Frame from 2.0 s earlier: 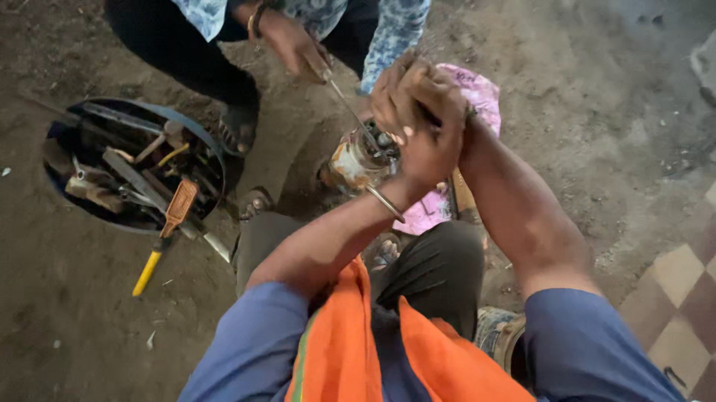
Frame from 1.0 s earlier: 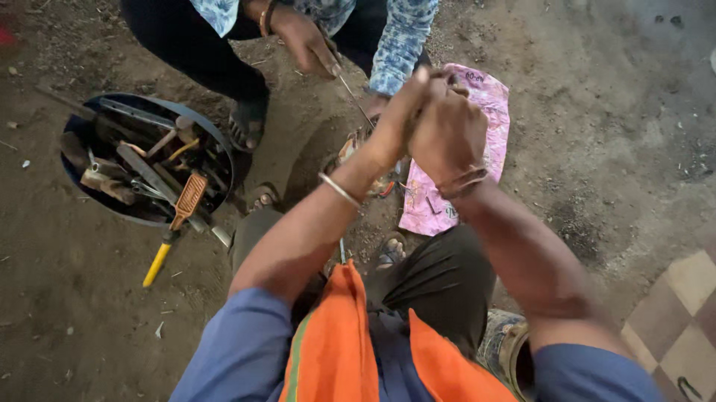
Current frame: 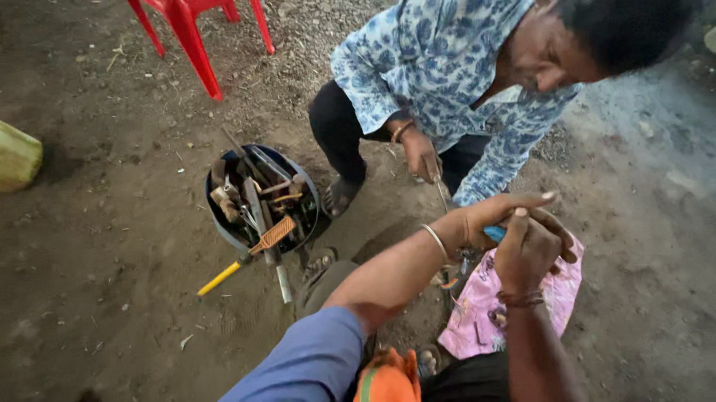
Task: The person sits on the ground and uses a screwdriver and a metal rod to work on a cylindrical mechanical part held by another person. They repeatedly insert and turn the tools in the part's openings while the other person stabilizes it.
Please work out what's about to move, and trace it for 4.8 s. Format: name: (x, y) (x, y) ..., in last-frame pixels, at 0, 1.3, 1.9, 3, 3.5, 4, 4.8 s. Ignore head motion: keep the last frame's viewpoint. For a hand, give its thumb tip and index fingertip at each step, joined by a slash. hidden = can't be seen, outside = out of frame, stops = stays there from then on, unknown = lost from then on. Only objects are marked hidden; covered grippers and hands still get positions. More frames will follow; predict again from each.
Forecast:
blue-handled hand tool: (497, 233) (503, 253) hidden (496, 270) (501, 248) (499, 243) (497, 235)
left hand: (545, 199)/(562, 238) (537, 201)/(554, 201) (471, 183)/(472, 157) (512, 235)/(531, 231) (510, 190)/(543, 205) (563, 229)/(561, 230) (486, 180)/(503, 183)
right hand: (520, 210)/(504, 221) (558, 196)/(509, 200) (496, 221)/(521, 225) (486, 261)/(497, 255) (526, 214)/(515, 208) (530, 199)/(496, 211) (510, 243)/(519, 241)

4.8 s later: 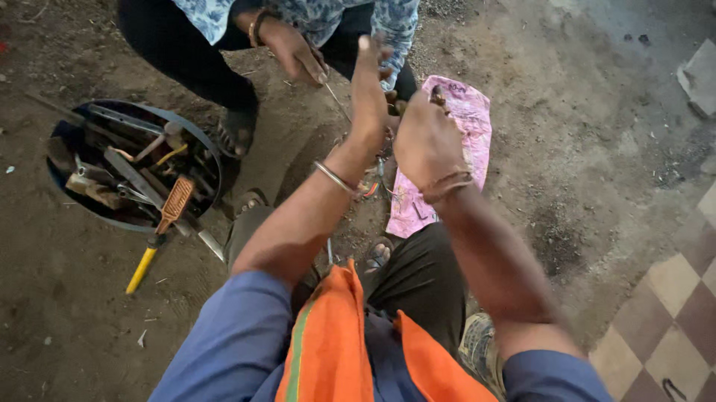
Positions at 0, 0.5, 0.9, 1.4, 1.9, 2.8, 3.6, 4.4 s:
blue-handled hand tool: (394, 109) (392, 110) (391, 110) (390, 111) hidden hidden (405, 152) (408, 124)
left hand: (366, 47)/(389, 46) (430, 76)/(443, 86) (400, 110)/(401, 91) (395, 128)/(428, 62) (399, 78)/(393, 53) (404, 64)/(439, 69) (382, 123)/(397, 95) (445, 83)/(462, 85)
right hand: (407, 113)/(417, 108) (394, 118)/(401, 105) (411, 124)/(412, 117) (403, 68)/(403, 51) (385, 70)/(380, 106) (394, 118)/(407, 107) (394, 145)/(409, 132) (457, 59)/(418, 73)

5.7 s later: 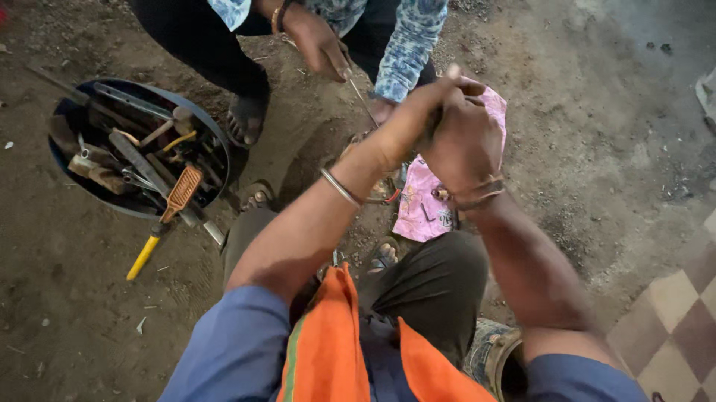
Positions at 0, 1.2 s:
left hand: (455, 65)/(486, 89) (460, 99)/(406, 69)
right hand: (425, 115)/(440, 107) (446, 56)/(388, 68)

